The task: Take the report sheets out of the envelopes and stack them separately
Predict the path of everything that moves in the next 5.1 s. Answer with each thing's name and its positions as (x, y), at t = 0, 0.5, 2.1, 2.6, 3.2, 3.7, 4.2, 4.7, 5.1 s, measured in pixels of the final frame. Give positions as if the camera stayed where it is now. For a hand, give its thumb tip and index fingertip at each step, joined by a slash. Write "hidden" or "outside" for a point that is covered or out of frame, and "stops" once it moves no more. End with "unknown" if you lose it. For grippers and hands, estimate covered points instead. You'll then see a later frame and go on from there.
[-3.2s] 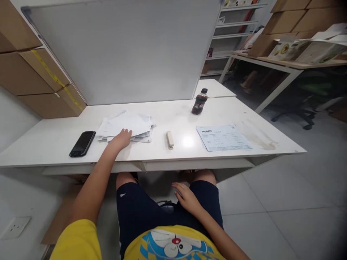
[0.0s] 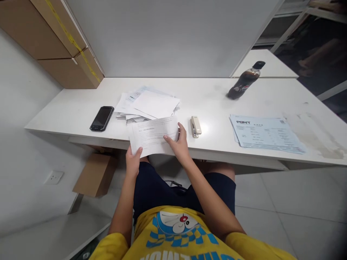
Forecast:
white printed report sheets: (154, 136) (154, 123) (226, 139) (265, 128) (271, 127) stops
white printed forms with tables: (155, 103) (155, 103) (155, 103) (155, 103) (155, 102) (165, 123) (179, 124) (170, 129) (195, 151)
left hand: (140, 147)/(136, 141) (140, 133)/(133, 126) (196, 139)/(204, 127) (196, 139)/(196, 117) (165, 119)/(159, 106) (140, 131)/(139, 124) (155, 128)/(142, 120) (150, 130)/(148, 126) (159, 145)/(161, 140)
right hand: (166, 135)/(178, 123) (176, 125)/(178, 121) (254, 143)/(251, 137) (302, 133)/(302, 129) (273, 146)/(271, 138) (195, 161)/(188, 150) (210, 127)/(203, 123) (195, 132)/(192, 128) (222, 149)/(221, 142)

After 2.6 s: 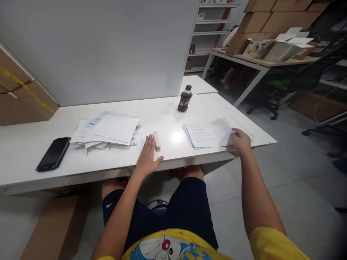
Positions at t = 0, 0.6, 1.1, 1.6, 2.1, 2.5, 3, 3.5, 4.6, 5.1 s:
white printed forms with tables: (117, 128) (117, 128) (125, 148) (139, 146) (134, 152) (161, 168) (177, 163) (178, 164) (182, 156) (182, 157)
left hand: (162, 155)/(155, 136) (129, 143)/(122, 131) (96, 164)/(96, 156) (117, 155)/(104, 149) (114, 157)/(113, 154) (127, 170)/(129, 165) (153, 162)/(152, 150) (154, 162)/(151, 149) (161, 161)/(160, 148) (161, 165)/(163, 148)
right hand: (230, 133)/(230, 130) (212, 149)/(211, 142) (158, 179)/(154, 168) (163, 144)/(158, 142) (154, 150)/(153, 147) (181, 160)/(181, 153) (194, 157)/(196, 149) (195, 158)/(197, 149) (199, 151)/(202, 142) (198, 153)/(198, 143)

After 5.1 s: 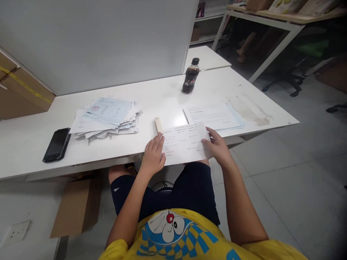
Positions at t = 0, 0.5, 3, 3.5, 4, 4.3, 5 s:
white printed forms with tables: (185, 143) (185, 143) (215, 123) stops
light blue forms with red stamp: (109, 110) (109, 110) (109, 110) (110, 115) (114, 117) (113, 116) (113, 112)
left hand: (163, 152)/(165, 135) (160, 152)/(164, 135) (201, 131)/(195, 118) (115, 128)/(117, 128) (116, 130)/(117, 120) (127, 128)/(113, 118) (121, 120)/(123, 117)

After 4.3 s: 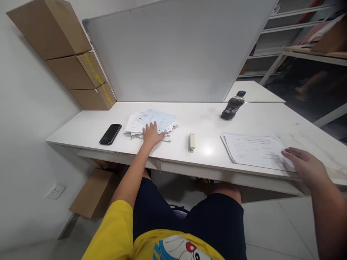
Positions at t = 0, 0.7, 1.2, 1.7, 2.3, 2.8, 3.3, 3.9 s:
light blue forms with red stamp: (157, 120) (159, 117) (163, 119) (164, 118) (166, 118) (175, 141) (171, 161) (182, 171)
left hand: (164, 133)/(155, 122) (162, 125)/(163, 123) (168, 133)/(165, 125) (164, 127)/(167, 131) (166, 128)/(170, 126) (174, 160)/(177, 161) (179, 187)/(178, 184) (157, 170)/(157, 167)
right hand: (280, 152)/(282, 150) (287, 151)/(284, 149) (287, 151)/(283, 150) (287, 151)/(282, 150) (286, 151)/(282, 150) (244, 175)/(235, 172) (189, 177)/(188, 177) (200, 182)/(200, 179)

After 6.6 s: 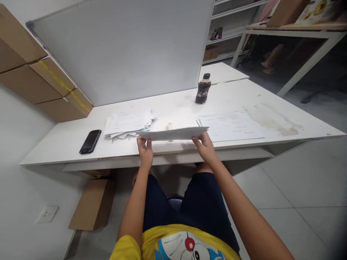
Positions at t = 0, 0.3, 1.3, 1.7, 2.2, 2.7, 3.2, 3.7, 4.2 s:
light blue forms with red stamp: (173, 134) (168, 137) (191, 149) (196, 147) (201, 142) (228, 129) stops
thin white lined report sheets: (127, 121) (127, 121) (127, 121) (127, 121) (127, 121) (127, 121) (127, 121) (125, 124) (155, 148)
cream stapler: (170, 126) (170, 126) (169, 127) (169, 127) (166, 129) (165, 130) (170, 137) stops
left hand: (151, 139)/(147, 139) (148, 137)/(144, 137) (173, 135)/(176, 127) (174, 138)/(177, 130) (173, 139)/(175, 129) (171, 140)/(174, 131) (165, 139)/(165, 126) (133, 136)/(138, 129) (165, 171)/(173, 163)
right hand: (192, 138)/(192, 136) (188, 140)/(187, 136) (212, 156)/(213, 147) (217, 152)/(218, 143) (225, 142)/(225, 131) (250, 127)/(253, 120) (178, 143)/(176, 133) (178, 144)/(176, 140) (172, 149)/(172, 147)

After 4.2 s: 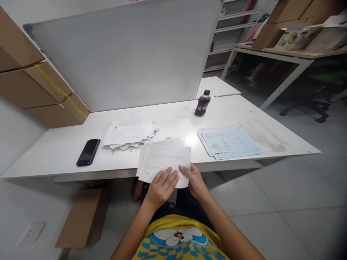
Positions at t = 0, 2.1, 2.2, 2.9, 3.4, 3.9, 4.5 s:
thin white lined report sheets: (164, 163) (157, 154) (161, 155) (157, 158) (173, 147) (177, 152) (199, 163)
left hand: (172, 186)/(180, 178) (139, 148)/(139, 145) (139, 148)/(140, 146) (137, 149)/(139, 148) (152, 148)/(152, 146) (151, 154)/(152, 153) (177, 151)/(180, 146)

